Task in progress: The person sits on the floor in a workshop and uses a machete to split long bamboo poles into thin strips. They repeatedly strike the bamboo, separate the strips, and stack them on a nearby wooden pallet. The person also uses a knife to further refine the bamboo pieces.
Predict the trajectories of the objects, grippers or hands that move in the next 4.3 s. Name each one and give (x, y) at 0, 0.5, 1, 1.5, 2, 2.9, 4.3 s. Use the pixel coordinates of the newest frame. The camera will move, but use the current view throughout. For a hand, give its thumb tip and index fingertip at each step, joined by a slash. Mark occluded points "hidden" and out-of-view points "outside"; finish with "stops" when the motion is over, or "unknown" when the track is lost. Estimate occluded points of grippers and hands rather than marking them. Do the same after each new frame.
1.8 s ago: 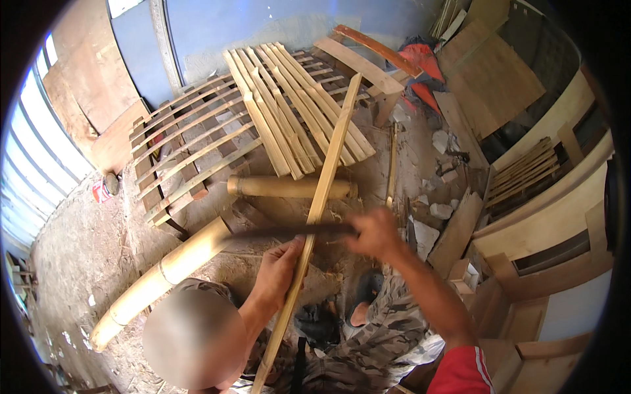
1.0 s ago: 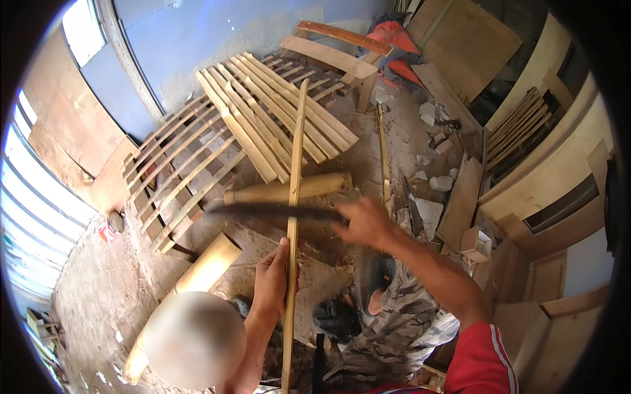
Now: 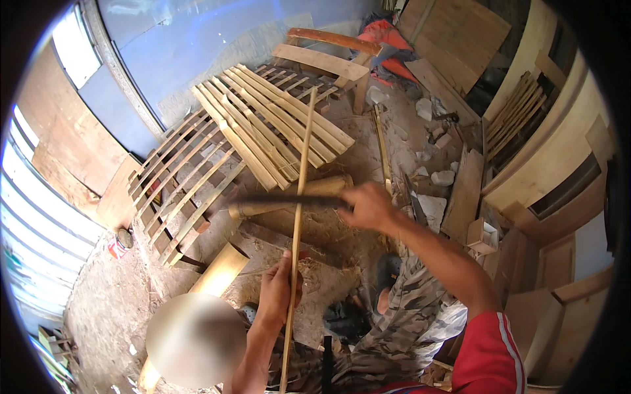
machete: (294, 201) (311, 182) (356, 123) (345, 133) (362, 146) (269, 154) (268, 197)
long flat bamboo strip: (295, 246) (298, 243) (309, 249) (294, 250) (269, 244) (262, 244) (279, 269)
left hand: (285, 253)/(306, 257) (287, 254)/(307, 259) (295, 263)/(319, 271) (282, 267)/(304, 274) (267, 228)/(276, 244) (264, 232)/(262, 248) (286, 262)/(295, 266)
right hand: (343, 213)/(344, 202) (340, 198)/(347, 190) (375, 161)/(381, 162) (370, 157)/(375, 156) (357, 160)/(362, 171) (271, 190)/(282, 200) (321, 208)/(328, 198)

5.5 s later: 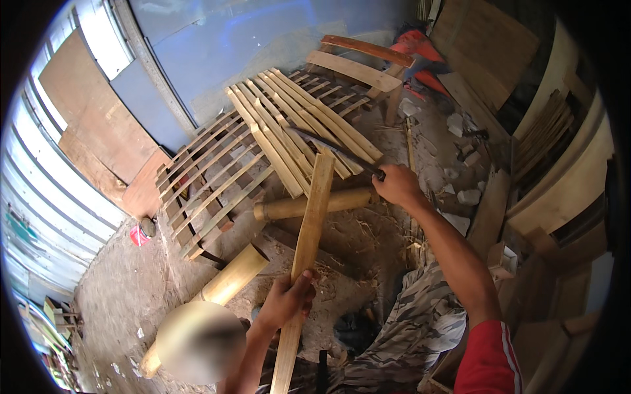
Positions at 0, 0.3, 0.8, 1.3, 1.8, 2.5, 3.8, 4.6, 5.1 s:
machete: (338, 151) (295, 216) (291, 208) (320, 158) (299, 244) (371, 200) (344, 244) (376, 244) (370, 288)
long flat bamboo strip: (303, 268) (292, 267) (293, 271) (279, 271) (296, 270) (323, 272) (237, 235) (230, 231) (230, 231)
left hand: (308, 272)/(316, 279) (301, 261)/(311, 267) (304, 265)/(310, 274) (277, 236)/(291, 243) (288, 220)/(297, 224) (315, 384)/(289, 365) (252, 255)/(258, 262) (292, 240)/(275, 237) (287, 204)/(296, 213)
right hand: (374, 178)/(381, 176) (351, 211)/(358, 200) (349, 202)/(354, 193) (331, 197)/(341, 206) (309, 267)/(320, 266) (346, 204)/(349, 203) (360, 234)/(360, 238) (378, 259)/(383, 265) (364, 305)/(371, 310)

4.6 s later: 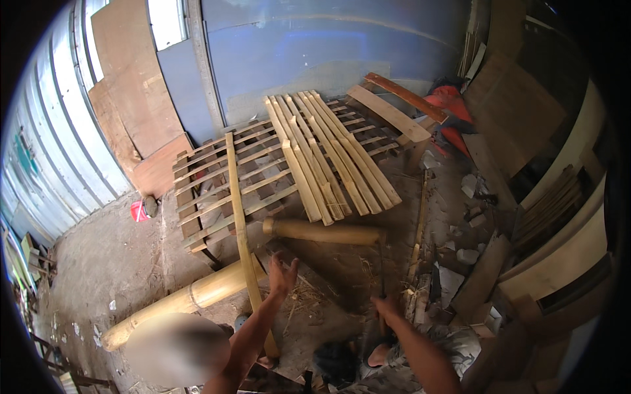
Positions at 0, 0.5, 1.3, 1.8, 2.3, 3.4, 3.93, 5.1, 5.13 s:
machete: (382, 281) (357, 324) stops
bundle of split bamboo strips: (328, 154) (328, 154) (325, 160) (319, 164) (317, 169) (309, 176) (307, 173) (354, 227) (359, 227)
left hand: (297, 261)/(280, 253) (299, 225)/(304, 236) (312, 198)/(313, 206) (313, 211)/(315, 217) (288, 197)/(308, 202) (297, 185)/(310, 192) (306, 176)/(311, 188) (358, 279)/(346, 262) (362, 282)/(350, 264)
right hand: (372, 297)/(375, 303) (344, 338)/(351, 344) (376, 188)/(377, 189) (362, 219)/(363, 212) (356, 195)/(361, 196) (318, 199)/(329, 192) (313, 196)/(322, 188) (354, 302)/(371, 267) (357, 304)/(375, 269)

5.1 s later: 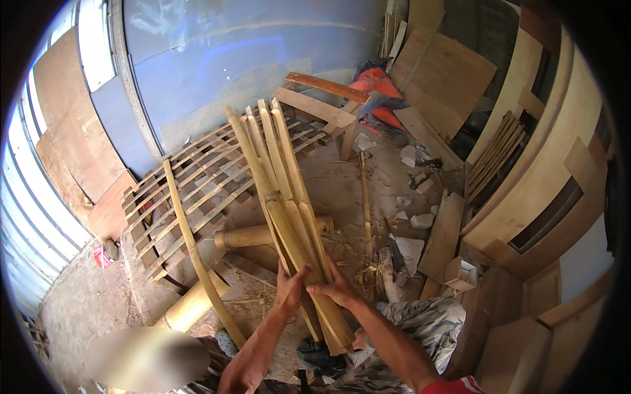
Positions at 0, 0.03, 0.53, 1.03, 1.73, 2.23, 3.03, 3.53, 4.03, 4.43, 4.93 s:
long flat bamboo strip: (195, 261) (195, 261) (195, 261) (195, 261) (195, 261) (195, 261) (209, 223) (229, 212) (227, 203) (227, 198) (225, 198)
bundle of split bamboo strips: (289, 217) (292, 216) (377, 201) (388, 221) (360, 221) stops
left hand: (308, 265)/(294, 253) (312, 266)/(298, 254) (381, 268)/(369, 249) (385, 257)/(379, 249) (327, 271)/(314, 262) (236, 281)/(215, 269) (221, 269)/(203, 266) (203, 253)/(191, 244) (195, 239)/(188, 230) (197, 227)/(189, 221) (194, 229)/(185, 221)
right hand: (308, 287)/(318, 251) (312, 289)/(323, 252) (374, 288)/(390, 257) (378, 269)/(393, 252) (361, 279)/(367, 275) (338, 303)/(351, 295) (314, 287)/(312, 271) (309, 284)/(308, 266) (315, 293)/(313, 277) stops

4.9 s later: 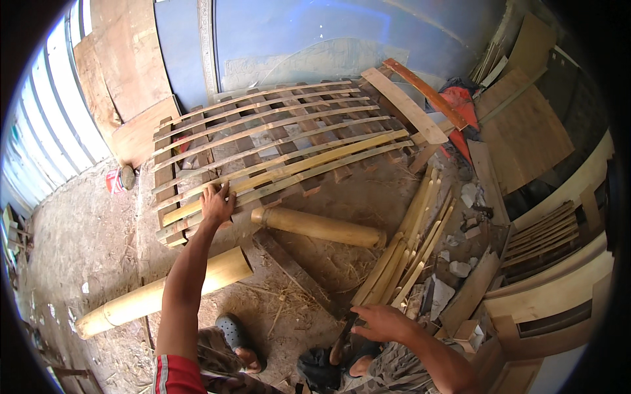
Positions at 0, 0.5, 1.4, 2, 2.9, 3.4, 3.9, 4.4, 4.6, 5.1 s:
left hand: (234, 195)/(227, 181) (241, 203)/(222, 183) (216, 205)/(216, 194) (215, 206)/(207, 191) (164, 219)/(165, 219) (160, 219)/(161, 221) (156, 222)/(160, 224) (163, 218)/(163, 223) (163, 220)/(163, 221) (158, 218)/(160, 221)

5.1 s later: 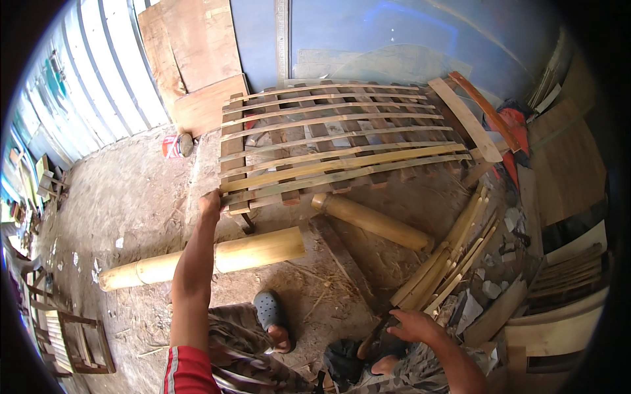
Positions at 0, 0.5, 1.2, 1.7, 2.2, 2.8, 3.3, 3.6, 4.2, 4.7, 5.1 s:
long flat bamboo strip: (341, 164) (345, 163) (367, 161) (373, 161) (369, 161) (372, 160) (368, 158) (364, 162) (358, 161) (353, 165) (351, 164)
left hand: (218, 186)/(220, 189) (337, 193)/(322, 165) (368, 191)/(356, 163) (445, 171)/(433, 150) (443, 173)/(433, 152) (442, 166)/(429, 150) (370, 151)/(350, 138) (379, 162)/(351, 142) (349, 176)/(328, 152) (342, 202)/(332, 167) (341, 202)/(332, 167)
right hand: (390, 330)/(394, 312) (390, 327)/(393, 308) (398, 338)/(399, 322) (403, 336)/(405, 324) (402, 341)/(406, 324) (405, 332)/(406, 316) (399, 334)/(401, 318) (397, 337)/(400, 325) (387, 328)/(389, 312) (384, 335)/(387, 321) (382, 340)/(384, 321)

